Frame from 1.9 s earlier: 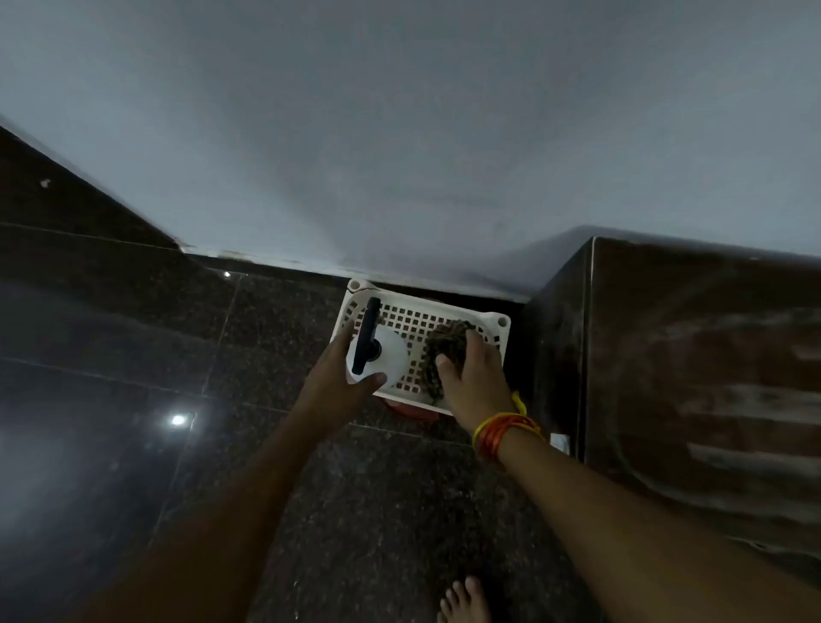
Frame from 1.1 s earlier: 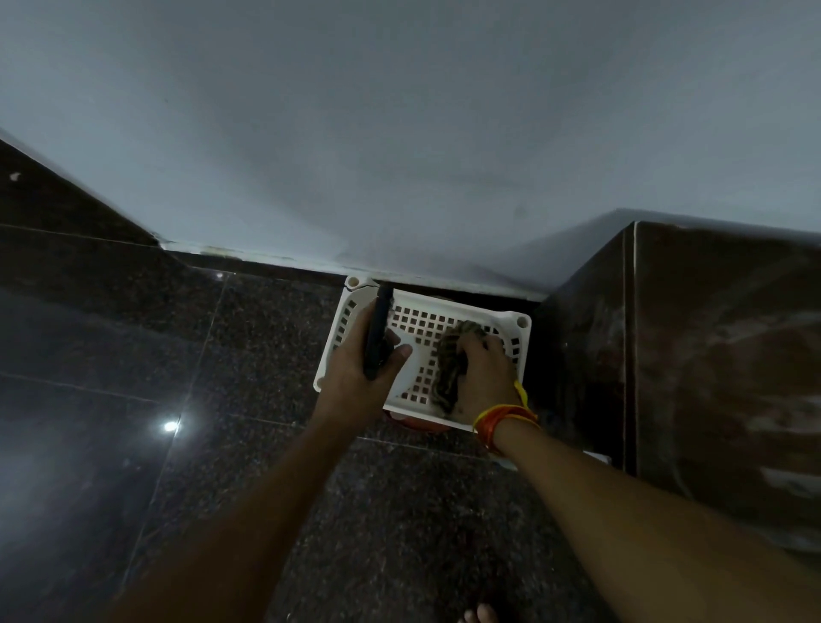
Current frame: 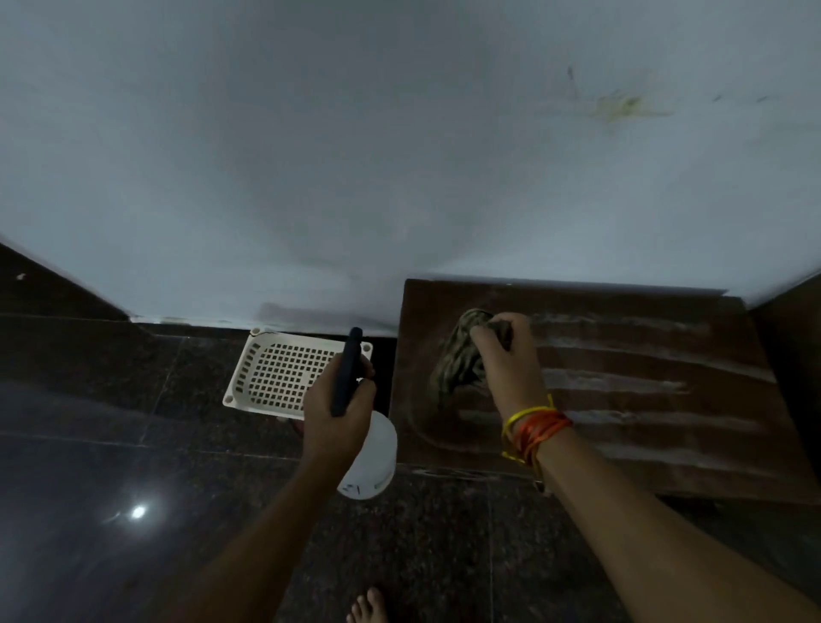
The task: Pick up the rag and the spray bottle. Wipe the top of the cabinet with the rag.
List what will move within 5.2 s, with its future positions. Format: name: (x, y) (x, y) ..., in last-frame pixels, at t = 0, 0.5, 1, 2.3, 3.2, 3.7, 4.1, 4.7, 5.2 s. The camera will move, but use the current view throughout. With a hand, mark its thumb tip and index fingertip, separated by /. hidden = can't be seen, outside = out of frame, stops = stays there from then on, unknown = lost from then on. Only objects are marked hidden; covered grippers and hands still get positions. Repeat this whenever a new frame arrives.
white spray bottle with black nozzle: (363, 434) (407, 515) (414, 539) (379, 537) (424, 612) (428, 618) (403, 569) (380, 497) (350, 455)
dark checked rag: (467, 351) (520, 399) (533, 405) (479, 424) (553, 414) (580, 415) (520, 427) (448, 419) (431, 429)
left hand: (369, 378)/(376, 368) (420, 422)/(418, 438) (434, 443)/(429, 471) (387, 438)/(384, 463) (451, 515)/(445, 540) (447, 525)/(442, 542) (404, 475)/(406, 493) (386, 429)/(387, 439) (359, 387)/(363, 397)
right hand: (475, 329)/(484, 330) (542, 383)/(541, 368) (528, 392)/(546, 379) (485, 427)/(487, 393) (554, 418)/(574, 387) (579, 418)/(595, 388) (520, 429)/(527, 394) (422, 443)/(438, 409) (407, 459)/(422, 424)

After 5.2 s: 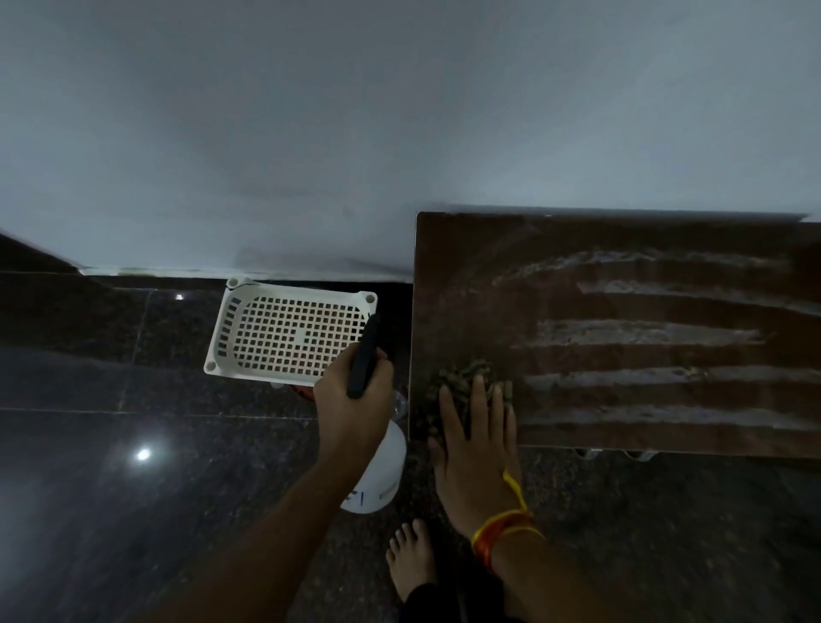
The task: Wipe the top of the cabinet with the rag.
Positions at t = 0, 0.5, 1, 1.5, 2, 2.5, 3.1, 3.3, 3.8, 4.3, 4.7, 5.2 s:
white spray bottle with black nozzle: (373, 443) (361, 433) (356, 415) (359, 378) (360, 354) (366, 341) (368, 327) (371, 339) (374, 349) (375, 366) (377, 409) (404, 449)
dark checked rag: (464, 399) (453, 384) (448, 353) (441, 286) (440, 259) (439, 248) (441, 228) (444, 247) (465, 245) (481, 266) (462, 365) (501, 400)
left hand: (377, 357)/(383, 369) (363, 344)/(368, 358) (360, 328)/(365, 347) (366, 297)/(372, 312) (368, 276)/(376, 283) (373, 265)/(382, 277) (373, 246)/(382, 262) (375, 262)/(381, 278) (381, 267)/(388, 280) (379, 283)/(388, 295) (382, 316)/(391, 330) (409, 351)/(419, 368)
right hand: (438, 435)/(451, 392) (427, 417)/(440, 373) (424, 383)/(435, 342) (421, 315)/(432, 277) (420, 286)/(431, 252) (418, 273)/(429, 239) (421, 254)/(431, 217) (422, 271)/(433, 233) (447, 266)/(459, 228) (463, 295)/(472, 253) (441, 401)/(449, 361) (480, 444)/(483, 397)

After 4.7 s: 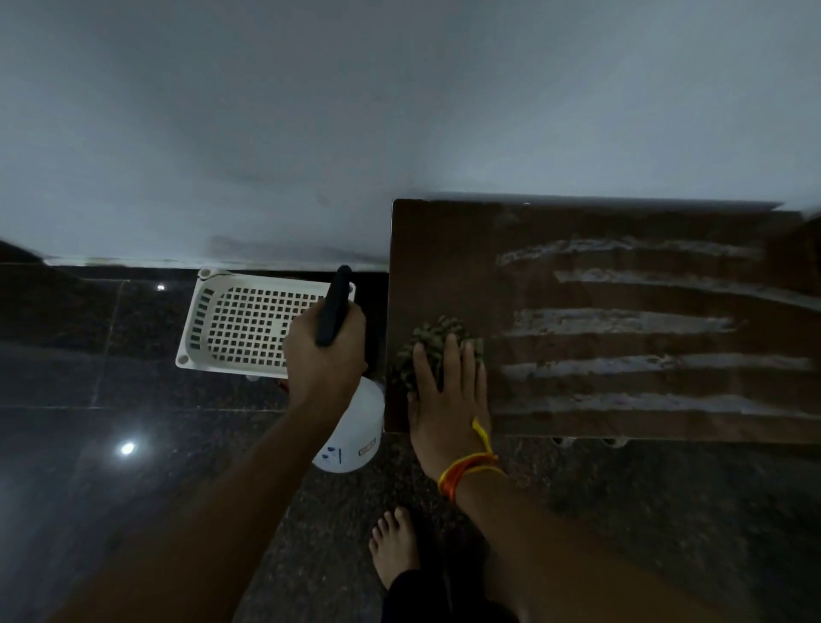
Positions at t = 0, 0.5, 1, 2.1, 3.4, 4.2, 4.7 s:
white spray bottle with black nozzle: (346, 402) (374, 443) (421, 440) (477, 430) (481, 371) (481, 325) (481, 313)
dark checked rag: (437, 356) (477, 390) (502, 383) (520, 358) (520, 323) (521, 251) (520, 243)
left hand: (352, 307)/(361, 322) (379, 343)/(390, 360) (426, 337)/(435, 355) (481, 325)/(491, 345) (487, 270)/(499, 283) (487, 227)/(495, 243) (483, 218)/(492, 232)
right hand: (416, 393)/(425, 352) (455, 435)/(459, 388) (478, 419)/(488, 369) (497, 394)/(508, 347) (496, 363)/(511, 315) (499, 275)/(509, 235) (499, 268)/(509, 229)

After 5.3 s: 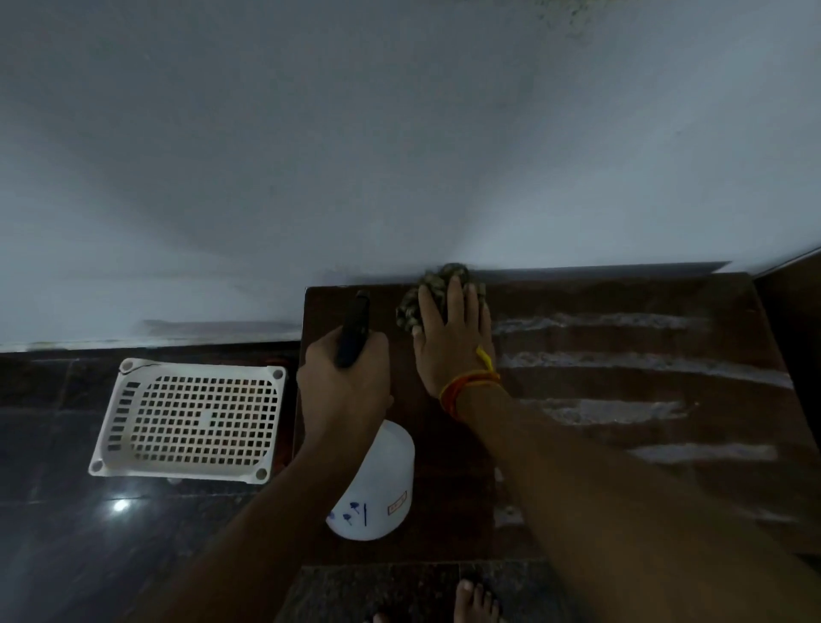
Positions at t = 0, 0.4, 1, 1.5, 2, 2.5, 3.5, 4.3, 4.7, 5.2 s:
white spray bottle with black nozzle: (371, 452) (385, 471) (398, 503) outside outside outside (435, 514) (434, 459) (440, 452) (445, 491)
dark checked rag: (440, 302) (452, 322) (461, 320) (481, 480) (486, 500) (491, 490) (494, 392) (492, 311) (495, 308) (500, 332)
left hand: (374, 334)/(382, 350) (386, 351)/(396, 371) (399, 380)/(406, 399) (413, 475)/(421, 496) (425, 505)/(433, 525) (443, 477)/(450, 491) (434, 385)/(444, 399) (432, 345)/(438, 354) (437, 338)/(445, 348) (444, 370)/(446, 382)
right hand: (419, 327)/(428, 284) (433, 351)/(441, 306) (443, 348)/(447, 301) (462, 533)/(471, 475) (463, 553)/(472, 492) (463, 541)/(472, 483) (471, 421)/(479, 373) (472, 336)/(481, 294) (475, 331)/(485, 289) (482, 359)/(488, 315)

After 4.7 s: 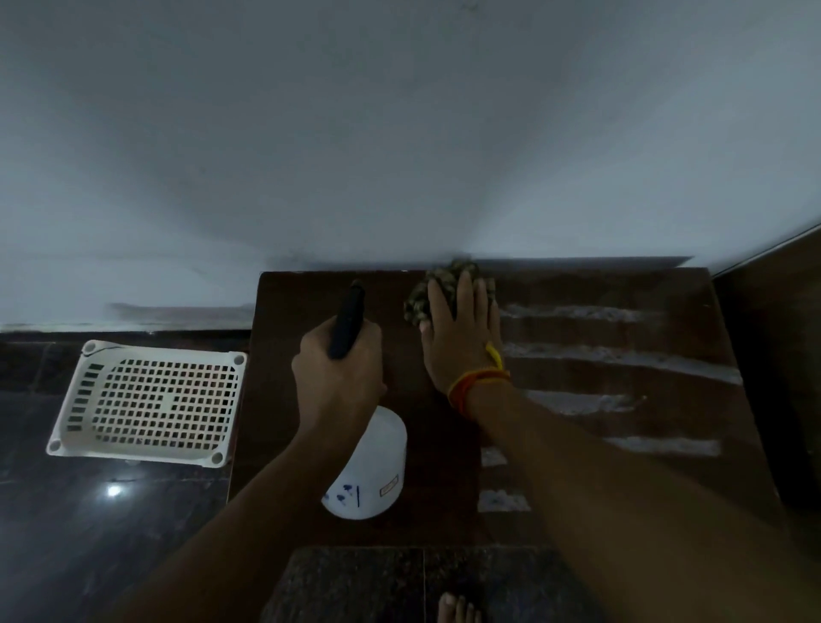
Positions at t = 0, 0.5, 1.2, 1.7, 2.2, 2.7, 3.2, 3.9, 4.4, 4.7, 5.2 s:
white spray bottle with black nozzle: (363, 435) (364, 474) outside outside outside outside outside outside outside outside outside
dark checked rag: (448, 297) (451, 320) (467, 498) (473, 510) (645, 445) (796, 448) (766, 470) (599, 492) (574, 488) (567, 468) (546, 467)
left hand: (369, 321)/(374, 331) (369, 353)/(375, 366) (383, 505)/(390, 520) (441, 537)/(449, 552) (549, 566)/(560, 617) outside outside (486, 585)/(486, 598) (495, 540)/(500, 555) (500, 539)/(500, 556) (488, 517)/(489, 536)
right hand: (427, 319)/(438, 277) (431, 347)/(439, 303) (435, 556)/(452, 493) (464, 579)/(455, 519) (640, 483)/(646, 432) (780, 479)/(808, 427) (750, 497)/(774, 444) (560, 509)/(574, 455) (535, 534)/(546, 473) (523, 498)/(533, 444) (502, 517)/(514, 456)

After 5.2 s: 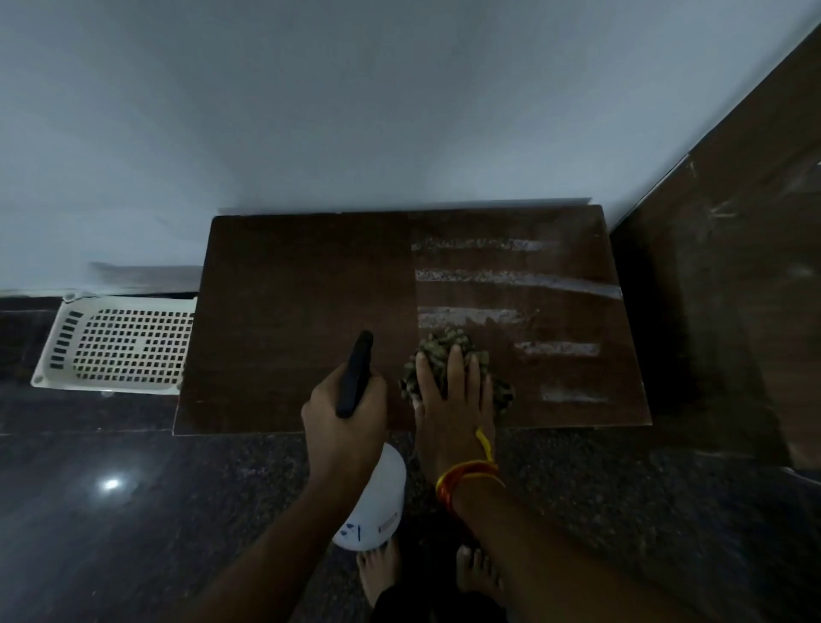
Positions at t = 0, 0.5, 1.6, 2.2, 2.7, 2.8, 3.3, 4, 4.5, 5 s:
white spray bottle with black nozzle: (368, 474) (346, 443) (337, 369) (330, 351) (349, 353) (354, 357) (385, 364) (404, 411) (414, 443) (438, 445)
dark checked rag: (452, 369) (444, 337) (438, 267) (432, 243) (434, 225) (455, 225) (477, 300) (477, 377) (521, 381) (544, 381)
left hand: (372, 375)/(374, 392) (360, 349)/(364, 358) (355, 283)/(360, 288) (355, 261)/(358, 265) (370, 269)/(373, 274) (373, 272)/(377, 278) (392, 271)/(398, 280) (408, 311)/(413, 321) (421, 340)/(423, 355) (442, 343)/(448, 358)
right hand: (414, 411)/(424, 360) (410, 360)/(418, 316) (408, 287)/(419, 249) (402, 260)/(412, 223) (410, 245)/(414, 209) (429, 243)/(434, 206) (448, 327)/(451, 286) (446, 422)/(452, 366) (489, 424)/(497, 368) (512, 417)/(515, 367)

